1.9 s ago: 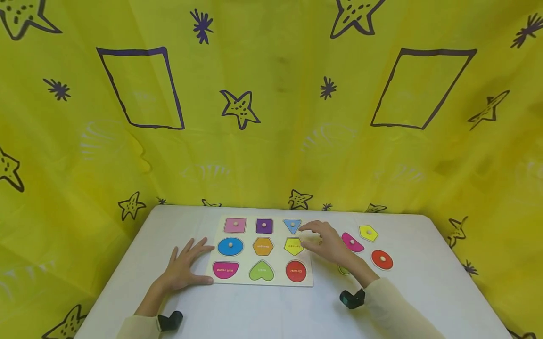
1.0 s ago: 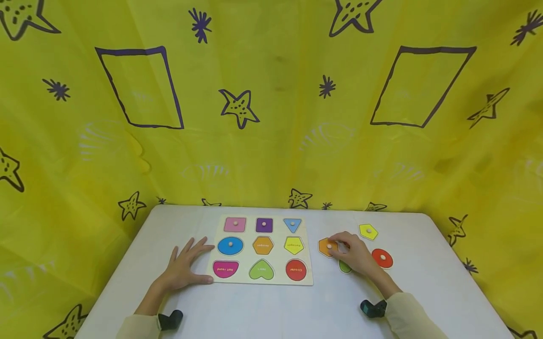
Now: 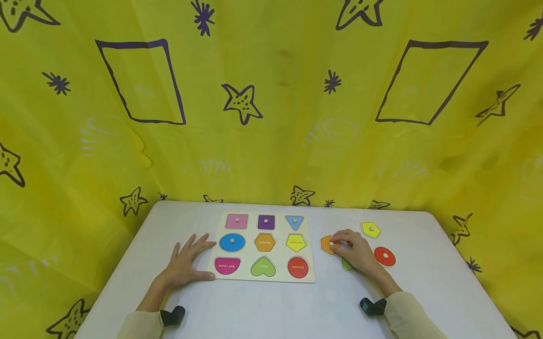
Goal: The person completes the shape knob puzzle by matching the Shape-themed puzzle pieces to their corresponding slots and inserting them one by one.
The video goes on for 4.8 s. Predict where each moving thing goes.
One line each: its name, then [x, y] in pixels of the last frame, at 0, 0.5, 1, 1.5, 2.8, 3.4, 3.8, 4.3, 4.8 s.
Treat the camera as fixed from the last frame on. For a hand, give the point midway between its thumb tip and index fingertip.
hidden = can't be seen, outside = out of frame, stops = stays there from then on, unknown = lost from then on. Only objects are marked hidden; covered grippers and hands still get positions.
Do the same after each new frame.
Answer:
orange hexagon puzzle piece: [330, 245] [330, 245] [330, 244] [329, 238] [286, 229] [270, 236] [266, 240] stops
right hand: [334, 245] [334, 245] [334, 245] [333, 238] [289, 230] [275, 237] [271, 241] stops

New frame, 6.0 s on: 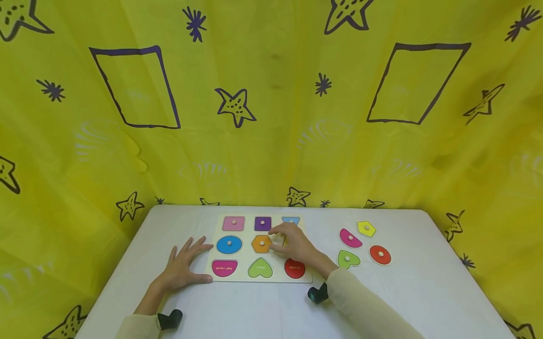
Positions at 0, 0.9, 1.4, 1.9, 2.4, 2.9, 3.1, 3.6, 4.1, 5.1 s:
yellow pentagon puzzle piece: [366, 229] [366, 229] [366, 229] [366, 228] [366, 228] [365, 228] [366, 228] [366, 227] [360, 222] [318, 218]
right hand: [273, 243] [340, 216] [367, 220] [371, 227] [372, 230] [373, 230] [373, 229] [373, 228] [365, 222] [322, 219]

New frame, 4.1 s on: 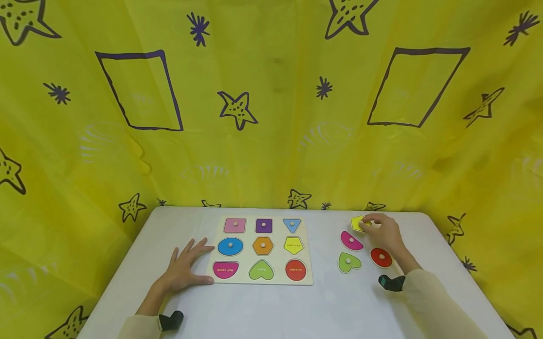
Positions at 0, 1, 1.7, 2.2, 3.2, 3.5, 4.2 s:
yellow pentagon puzzle piece: [361, 224] [319, 220] [299, 237] [294, 244] stops
right hand: [366, 224] [323, 221] [302, 237] [297, 244] stops

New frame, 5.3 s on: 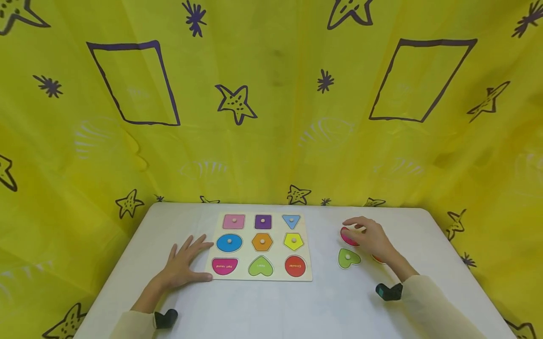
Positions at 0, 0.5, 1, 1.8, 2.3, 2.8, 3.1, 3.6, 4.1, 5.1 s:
magenta semicircle puzzle piece: [350, 236] [350, 236] [351, 236] [350, 237] [350, 237] [343, 230] [332, 225] [311, 223] [284, 226] [232, 249]
right hand: [348, 230] [360, 234] [356, 238] [356, 238] [355, 238] [348, 230] [336, 224] [315, 222] [287, 226] [234, 249]

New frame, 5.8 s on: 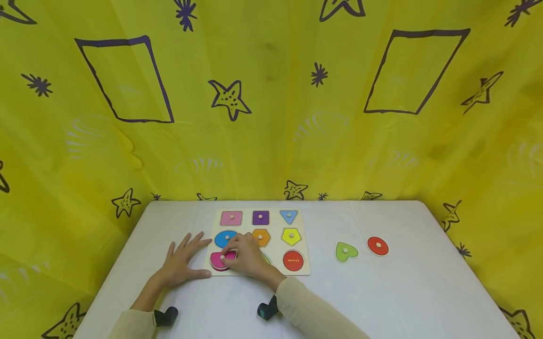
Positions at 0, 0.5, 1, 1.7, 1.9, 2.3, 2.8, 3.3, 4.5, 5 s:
right hand: [224, 259] [224, 262] [225, 262] [230, 256] [241, 252] [271, 247] [310, 240] [340, 244] [349, 253] [347, 249]

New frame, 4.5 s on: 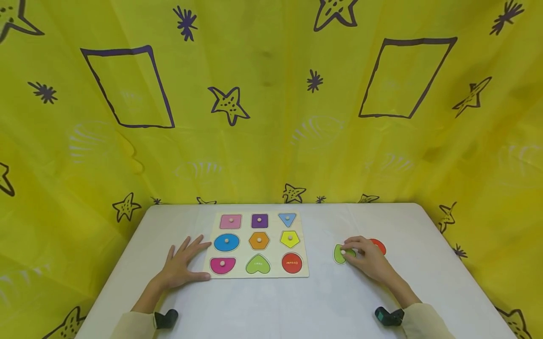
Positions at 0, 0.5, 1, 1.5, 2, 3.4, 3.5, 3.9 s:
green heart puzzle piece: [343, 253] [341, 250] [324, 243] [300, 244] [279, 247] [258, 263] stops
right hand: [347, 254] [345, 251] [327, 244] [303, 245] [282, 248] [260, 265] stops

